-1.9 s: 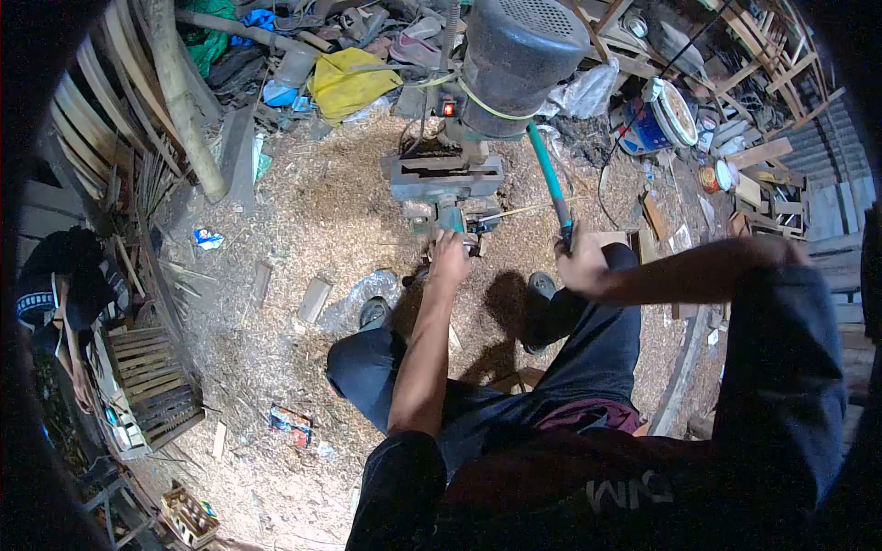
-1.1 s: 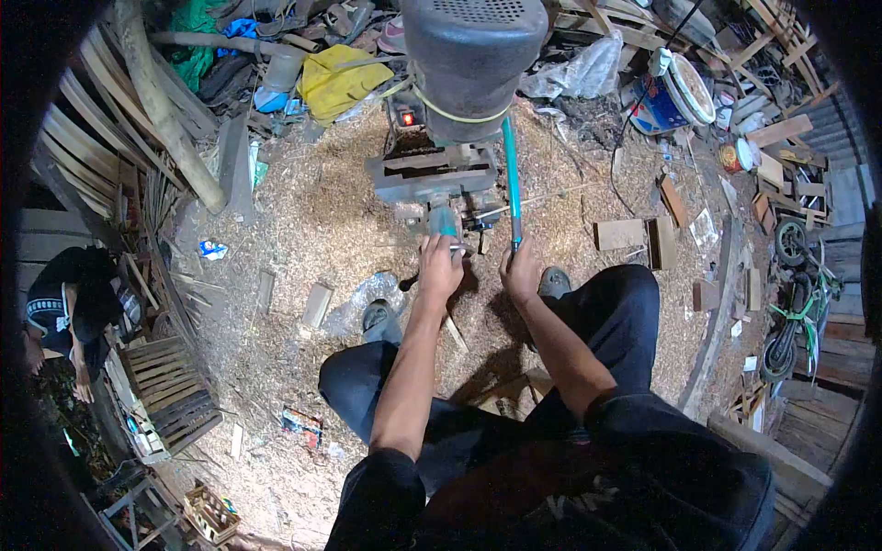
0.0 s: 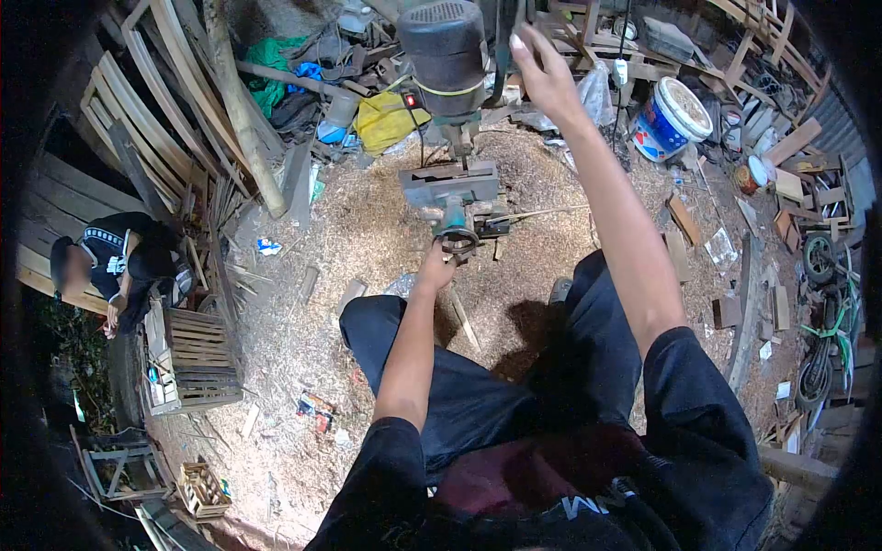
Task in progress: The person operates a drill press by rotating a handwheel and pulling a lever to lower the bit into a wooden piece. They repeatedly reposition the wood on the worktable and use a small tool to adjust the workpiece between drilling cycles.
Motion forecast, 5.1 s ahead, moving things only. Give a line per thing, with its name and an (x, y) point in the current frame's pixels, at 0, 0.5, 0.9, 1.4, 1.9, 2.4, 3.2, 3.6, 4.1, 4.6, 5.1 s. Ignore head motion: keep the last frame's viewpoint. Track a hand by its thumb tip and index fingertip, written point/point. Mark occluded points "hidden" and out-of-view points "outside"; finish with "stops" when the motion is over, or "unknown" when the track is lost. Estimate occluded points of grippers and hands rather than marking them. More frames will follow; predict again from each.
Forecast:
teal feed lever with black grip: (506, 48) (496, 58) (496, 58) (496, 45) (495, 33) (494, 20) (506, 60) (518, 76) (524, 101) (534, 169) (516, 185)
left hand: (455, 259)/(440, 235) (454, 237)/(439, 224) (456, 229)/(443, 222) (444, 281)/(427, 266) (426, 229)/(426, 229) (443, 47)/(421, 17) unknown
right hand: (513, 46)/(524, 28) (502, 224)/(509, 225) (494, 238)/(502, 236) (479, 236)/(485, 236) (504, 70)/(504, 84) outside (518, 16)/(507, 40) (515, 31)/(517, 67) (547, 124)/(549, 113) (526, 201)/(534, 203) (512, 232)/(522, 227)

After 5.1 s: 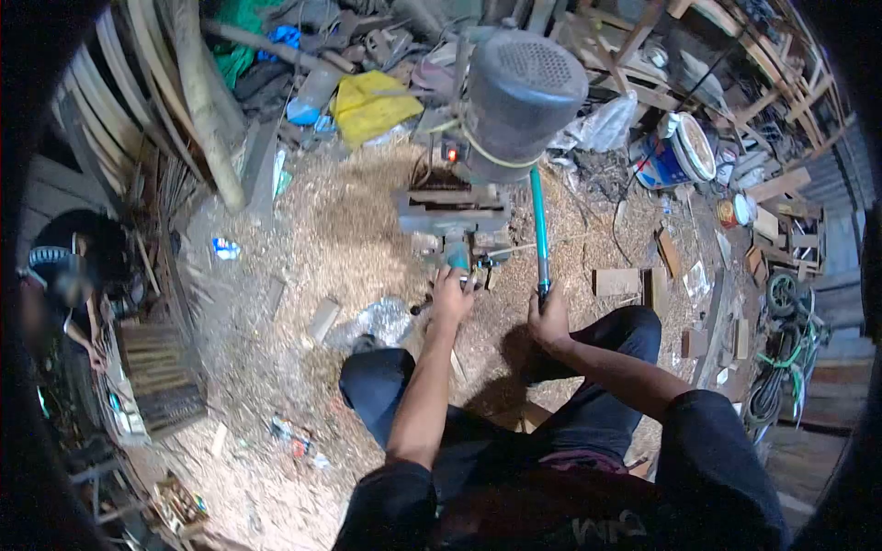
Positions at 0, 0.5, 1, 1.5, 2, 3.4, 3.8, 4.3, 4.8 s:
teal feed lever with black grip: (540, 234) (522, 222) (590, 205) (579, 80) (579, 80) (579, 80) (579, 80) (580, 64) (599, 101)
metal crank lever with black knob: (422, 306) (422, 306) (434, 307) (447, 309) (493, 352) (435, 300) (429, 304) stops
left hand: (470, 280)/(463, 272) (475, 279)/(466, 274) (466, 302)/(455, 277) (450, 325)/(433, 306) (553, 168)/(521, 104) (447, 334)/(425, 304) (412, 275)/(404, 270) (564, 90)/(553, 21) (572, 118)/(551, 32)
right hand: (535, 295)/(546, 290) (514, 283)/(524, 279) (620, 255)/(618, 240) (514, 261)/(513, 254) (620, 181)/(662, 132) (482, 315)/(482, 281) (536, 220)/(534, 218) outside (685, 45)/(653, 62)

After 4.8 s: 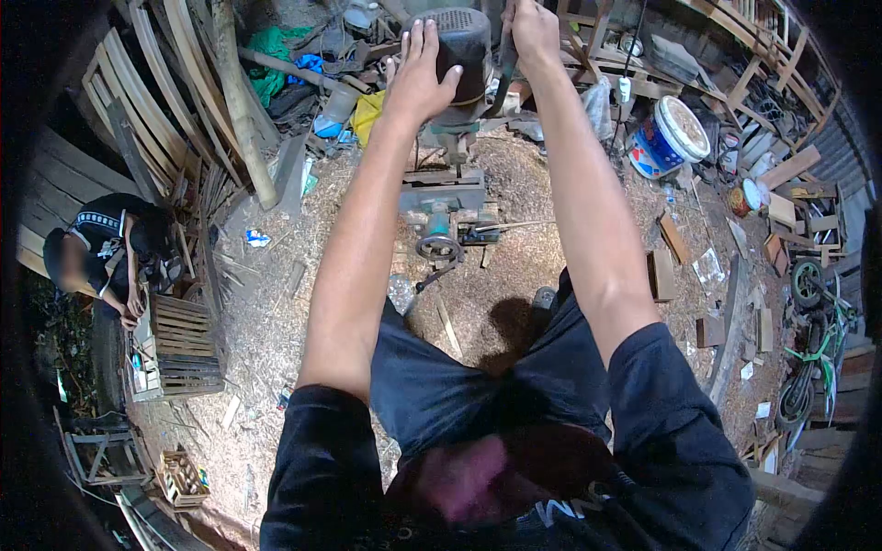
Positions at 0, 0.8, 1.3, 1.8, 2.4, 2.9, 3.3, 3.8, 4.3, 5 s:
teal feed lever with black grip: (506, 62) (523, 60) (535, 98) (521, 155) (510, 187) (500, 194) (500, 191) (504, 55) stops
left hand: (458, 68)/(427, 20) (425, 166)/(413, 147) (445, 249)/(434, 237) (440, 247)/(433, 235) (445, 242)/(435, 234) (446, 236)/(435, 237) (449, 239)/(434, 229) (428, 264)/(416, 252) (434, 291)/(423, 279) (441, 302)/(419, 284)
right hand: outside/(507, 14) (507, 57)/(524, 51) (512, 97)/(526, 92) (501, 175)/(517, 178) (498, 228)/(513, 223) (495, 239)/(505, 233) (494, 238)/(505, 222) (524, 110)/(510, 111) (471, 276)/(474, 268) (464, 271)/(468, 268)

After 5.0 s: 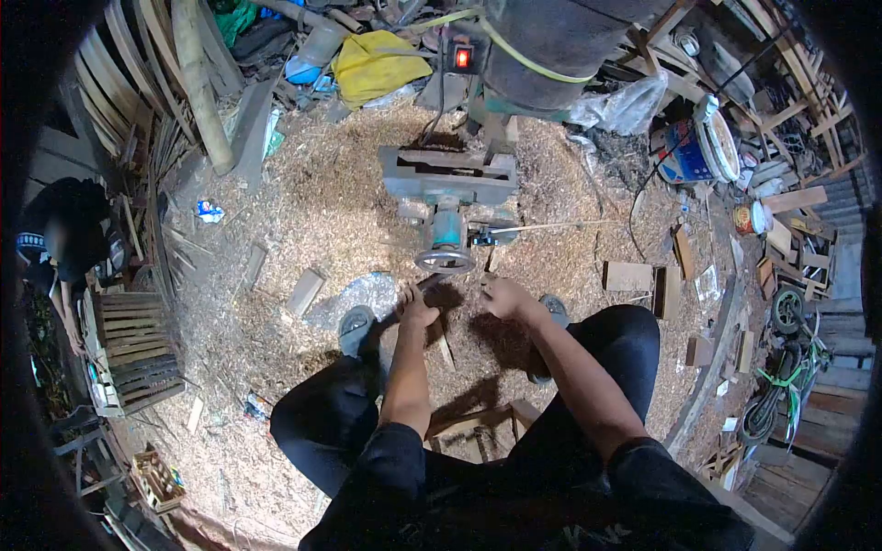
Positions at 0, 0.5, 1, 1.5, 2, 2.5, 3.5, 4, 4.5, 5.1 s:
teal feed lever with black grip: (615, 25) (615, 25) (622, 22) (658, 50) (686, 78) (656, 151) (571, 187) (537, 195) (529, 193) (626, 34)
left hand: (436, 312)/(409, 285) (429, 163)/(412, 144) (654, 12)/outside (644, 91)/outside (499, 224)/(479, 185) (473, 262)/(460, 239) (454, 264)/(443, 248) (457, 266)/(452, 252) (455, 266)/(452, 249) (449, 280)/(437, 245)
right hand: (478, 295)/(482, 288) (617, 93)/(606, 97) unknown

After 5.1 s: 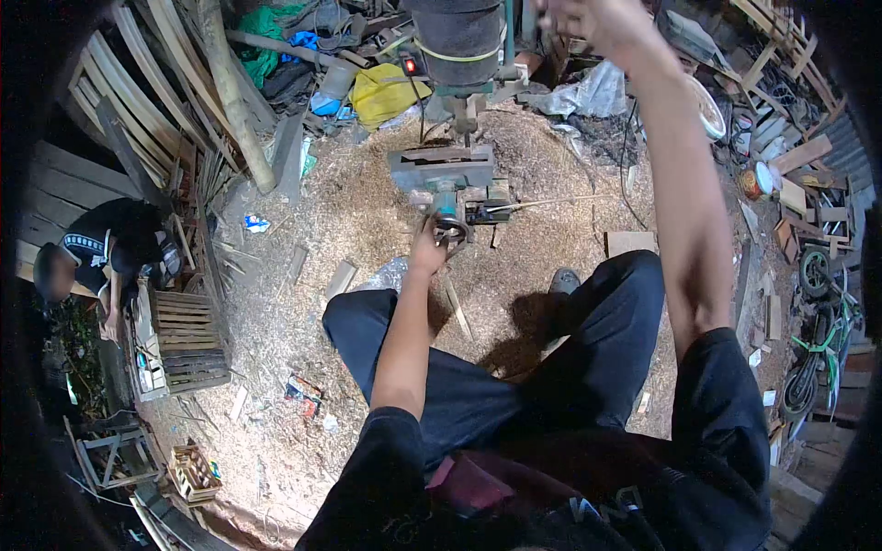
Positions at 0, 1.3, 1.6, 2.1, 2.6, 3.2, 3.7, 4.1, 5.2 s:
left hand: (445, 239)/(434, 213) (431, 264)/(429, 271) (432, 269)/(432, 274) (432, 258)/(427, 267) (424, 251)/(424, 269) (423, 256)/(420, 254) (414, 227)/(405, 219) (444, 198)/(442, 188) (465, 201)/(458, 192)
right hand: outside (445, 242)/(459, 226) (447, 242)/(469, 229) (450, 241)/(464, 223) (456, 241)/(472, 225) (463, 241)/(474, 223) (476, 211)/(484, 197) (507, 208)/(508, 207) (501, 218)/(507, 214)

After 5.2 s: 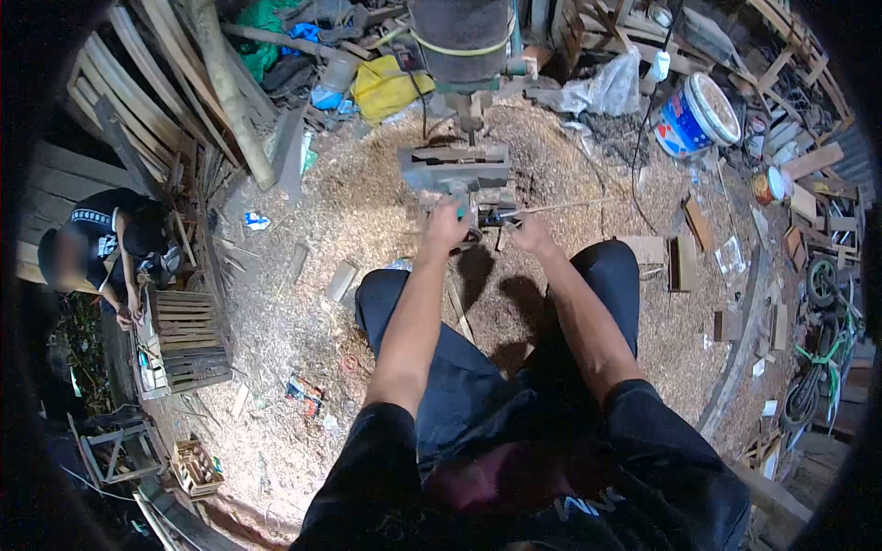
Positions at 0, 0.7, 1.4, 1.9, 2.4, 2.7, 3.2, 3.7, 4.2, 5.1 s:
round metal handwheel: (459, 234) (462, 229) (462, 221) (463, 218) (462, 219) (462, 215) (456, 216) (455, 216) (457, 217) (453, 245)
left hand: (469, 207)/(461, 197) (471, 202)/(465, 196) (470, 202)/(465, 197) (470, 199)/(466, 197) (470, 199)/(466, 198) (471, 198)/(465, 196) (468, 210)/(459, 198) (468, 203)/(460, 195) (470, 205)/(463, 198) (424, 102)/(401, 63)
right hand: (506, 225)/(513, 220) (523, 205)/(509, 212) (498, 217)/(507, 218) (484, 222)/(499, 218) (485, 215)/(504, 212) (488, 216)/(488, 223) (497, 233)/(514, 235) (523, 215)/(504, 212) (520, 212)/(509, 216) (539, 100)/(530, 106)

